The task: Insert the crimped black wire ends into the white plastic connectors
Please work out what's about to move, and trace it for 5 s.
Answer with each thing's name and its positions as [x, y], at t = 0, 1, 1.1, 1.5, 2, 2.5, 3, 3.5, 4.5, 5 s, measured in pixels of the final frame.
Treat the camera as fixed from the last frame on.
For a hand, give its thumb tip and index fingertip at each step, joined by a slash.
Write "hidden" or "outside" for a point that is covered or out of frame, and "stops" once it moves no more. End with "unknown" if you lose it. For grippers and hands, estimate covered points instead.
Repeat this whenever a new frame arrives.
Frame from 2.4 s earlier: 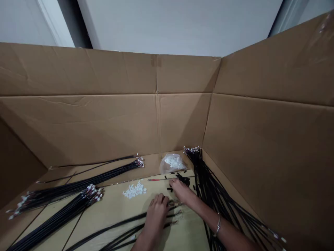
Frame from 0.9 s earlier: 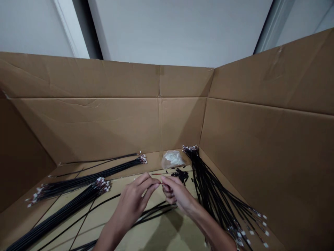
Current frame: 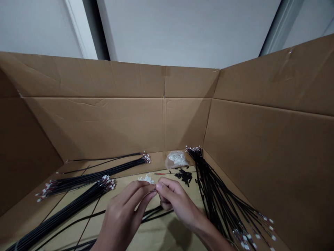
black cable with crimped wire ends: [86, 218] [87, 205] [84, 205] [75, 204] [77, 202] [109, 181] [105, 182] [100, 183] [104, 192] [101, 197]
short black sleeve: hidden hidden hidden [131, 171] [131, 170] [132, 171] [131, 174] [129, 177] [130, 182] [130, 186]
left hand: [152, 193]/[157, 193] [138, 178]/[138, 187] [135, 177]/[135, 186] [125, 174]/[126, 182] [127, 171]/[127, 178] [129, 172]/[127, 182] [128, 173]/[128, 183] [126, 176]/[126, 187] [126, 186]/[128, 175] [125, 186]/[124, 199]
right hand: [154, 182]/[162, 197] [140, 166]/[146, 177] [137, 164]/[141, 177] [132, 168]/[134, 172] [133, 167]/[134, 172] [134, 168]/[133, 174] [133, 170]/[131, 177] [131, 174]/[129, 179] [132, 176]/[132, 185] [135, 184]/[135, 190]

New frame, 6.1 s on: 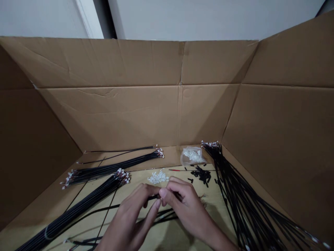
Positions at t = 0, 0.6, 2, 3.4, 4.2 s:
black cable with crimped wire ends: [104, 208] [106, 218] [107, 212] [87, 216] [123, 210]
short black sleeve: hidden [180, 197] hidden [155, 191] [160, 193]
left hand: [159, 203]/[162, 199] [160, 196]/[167, 202] [158, 186]/[161, 195] [142, 197]/[151, 202] [146, 198]/[142, 214]
right hand: [158, 188]/[165, 210] [170, 185]/[166, 198] [169, 183]/[165, 183] [154, 191]/[148, 197] [160, 192]/[159, 197]

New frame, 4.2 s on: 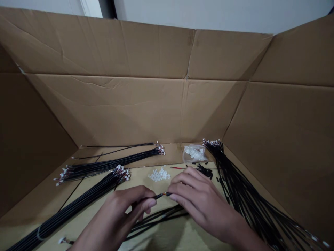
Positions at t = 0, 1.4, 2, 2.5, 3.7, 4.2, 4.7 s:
black cable with crimped wire ends: [128, 213] [106, 217] [143, 173] [140, 177] hidden hidden hidden
left hand: [154, 199]/[149, 217] [167, 192]/[163, 205] [162, 161]/[162, 171] [161, 163]/[162, 175] unknown
right hand: [169, 193]/[167, 198] [166, 184]/[176, 202] [165, 176]/[167, 177] [164, 180]/[164, 177] [168, 162]/[167, 166] [170, 163]/[168, 170] [169, 161]/[169, 167]

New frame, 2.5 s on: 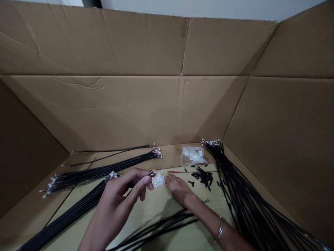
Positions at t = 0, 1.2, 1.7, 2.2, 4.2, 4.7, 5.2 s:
black cable with crimped wire ends: [125, 195] hidden hidden hidden hidden hidden [123, 204]
right hand: [161, 186]/[161, 182] [158, 177]/[158, 180] [161, 176]/[160, 184] [159, 175]/[158, 184] [159, 175]/[159, 180] [157, 175]/[160, 182] [156, 188]/[155, 191]

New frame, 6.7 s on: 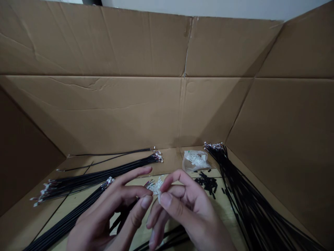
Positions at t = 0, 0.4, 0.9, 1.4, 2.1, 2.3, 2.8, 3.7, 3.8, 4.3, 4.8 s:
black cable with crimped wire ends: hidden hidden hidden [120, 227] [126, 212] [127, 212] [128, 212] [128, 216] [128, 216] [161, 181] [162, 178]
white plastic connector: [159, 197] [157, 192] [162, 196] [163, 193] [150, 210] [165, 200] [169, 202] [169, 199] [170, 199] [157, 192] [156, 190]
right hand: [159, 192]/[161, 195] [157, 191]/[154, 200] [159, 198]/[163, 204] [164, 179]/[159, 183] [142, 218]/[145, 230] [161, 177]/[152, 206] [158, 183]/[156, 190] [153, 185]/[159, 185] [156, 180]/[160, 186] [156, 181]/[158, 184] [152, 180]/[151, 178]

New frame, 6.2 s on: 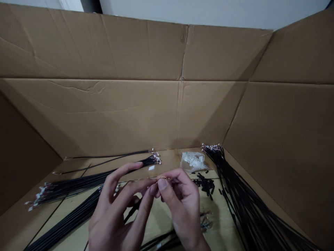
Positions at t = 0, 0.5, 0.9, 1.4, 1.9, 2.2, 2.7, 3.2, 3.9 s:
black cable with crimped wire ends: [130, 213] [135, 210] [153, 203] [143, 199] [139, 202] [137, 201] stops
white plastic connector: [152, 168] [159, 172] [162, 179] [168, 189] [165, 193] [162, 193] stops
left hand: [148, 187]/[157, 183] [157, 187]/[159, 192] [164, 197]/[167, 200] [154, 193]/[157, 197] [148, 195]/[150, 199] [146, 194]/[150, 199] [148, 195]/[151, 203] [146, 195]/[149, 202] [147, 192]/[150, 199]
right hand: [156, 176]/[157, 183] [166, 179]/[166, 180] [171, 180]/[177, 193] [166, 185]/[164, 195] [163, 189]/[165, 204] [159, 188]/[156, 199] [160, 185]/[155, 197] [160, 188]/[156, 199] [158, 187]/[153, 199]

